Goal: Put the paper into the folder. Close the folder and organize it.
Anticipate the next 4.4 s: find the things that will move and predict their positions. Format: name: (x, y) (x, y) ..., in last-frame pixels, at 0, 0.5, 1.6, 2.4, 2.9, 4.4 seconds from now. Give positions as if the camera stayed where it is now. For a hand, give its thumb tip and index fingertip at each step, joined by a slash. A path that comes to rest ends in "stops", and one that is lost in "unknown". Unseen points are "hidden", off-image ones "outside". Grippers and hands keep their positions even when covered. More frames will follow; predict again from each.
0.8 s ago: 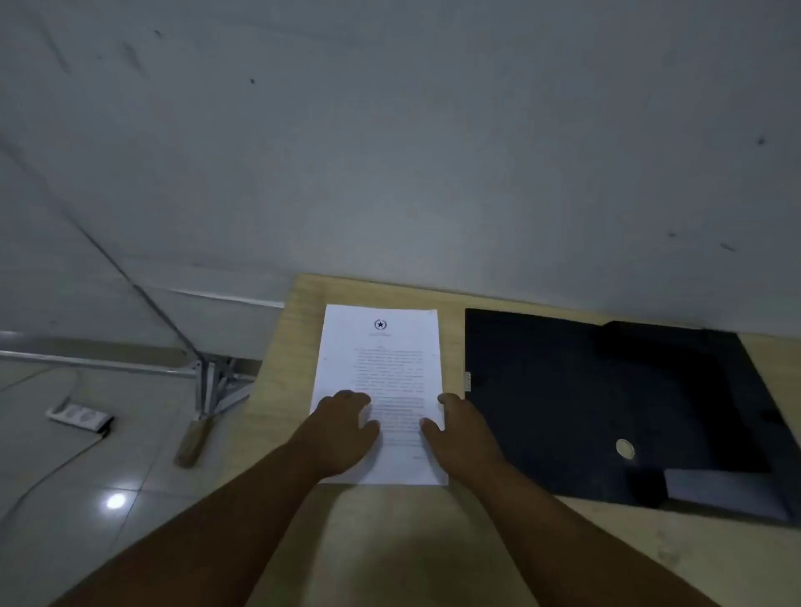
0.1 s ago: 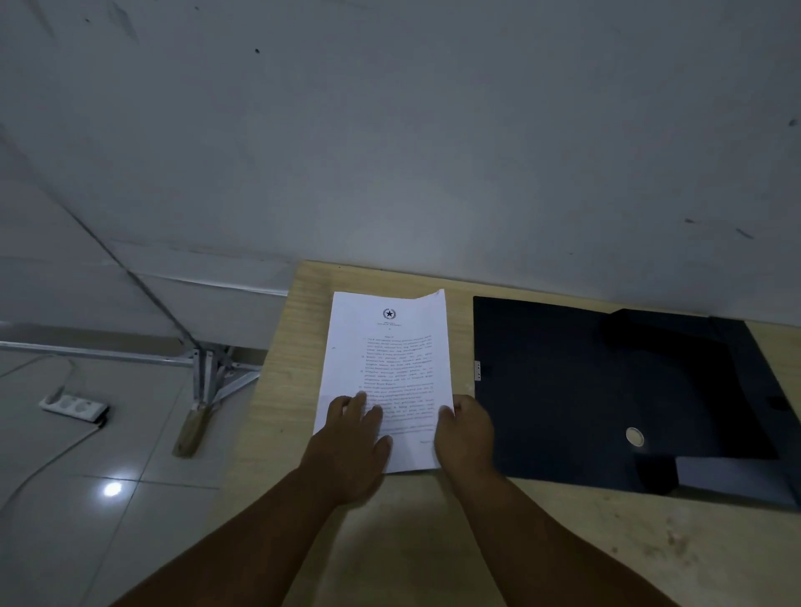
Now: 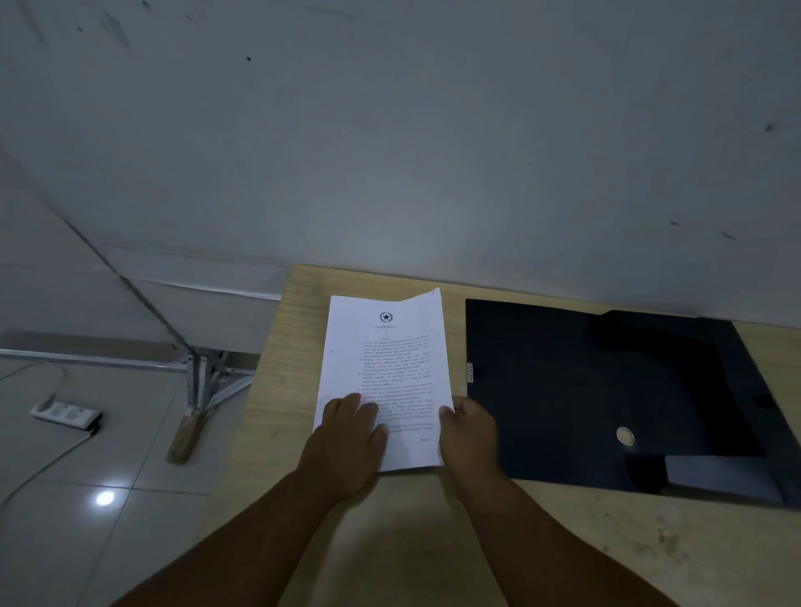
white printed paper stack: (383, 379) (498, 374) (611, 401) (655, 398) (669, 395) (637, 392)
black box folder: (619, 398) (619, 398) (619, 398) (619, 398) (619, 398) (556, 396)
left hand: (384, 423)/(375, 409) (424, 394)/(426, 367) (542, 418)/(540, 392) (598, 410)/(581, 383) (616, 416)/(586, 393) (409, 369)/(437, 385)
right hand: (448, 411)/(437, 408) (559, 416)/(550, 411) (747, 444)/(794, 432) (684, 440)/(711, 416) (678, 437)/(714, 414) (461, 386)/(463, 398)

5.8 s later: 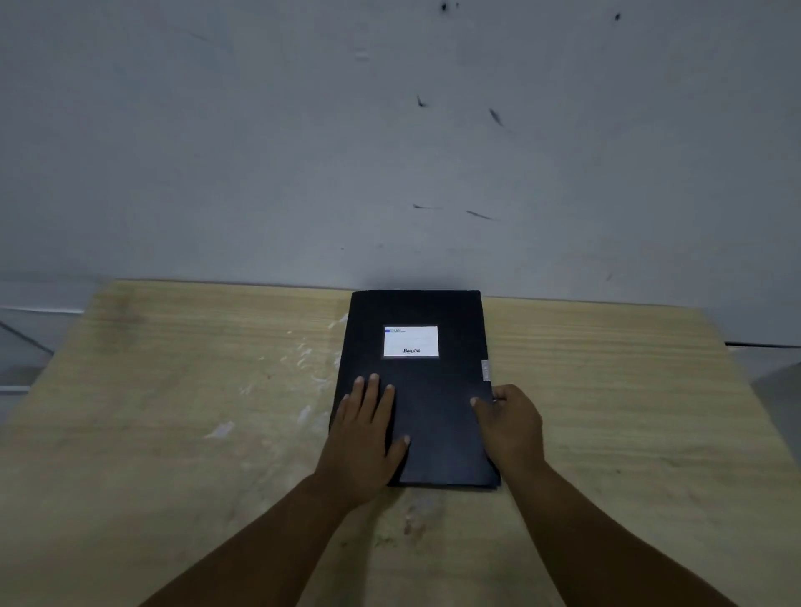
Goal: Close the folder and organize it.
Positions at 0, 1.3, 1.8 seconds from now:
black box folder: (414, 386) (395, 380) (381, 377)
left hand: (406, 429)/(388, 379) (383, 423)/(366, 376) (362, 401)/(352, 359)
right hand: (475, 400)/(483, 404) (450, 399)/(451, 379) (438, 382)/(443, 377)

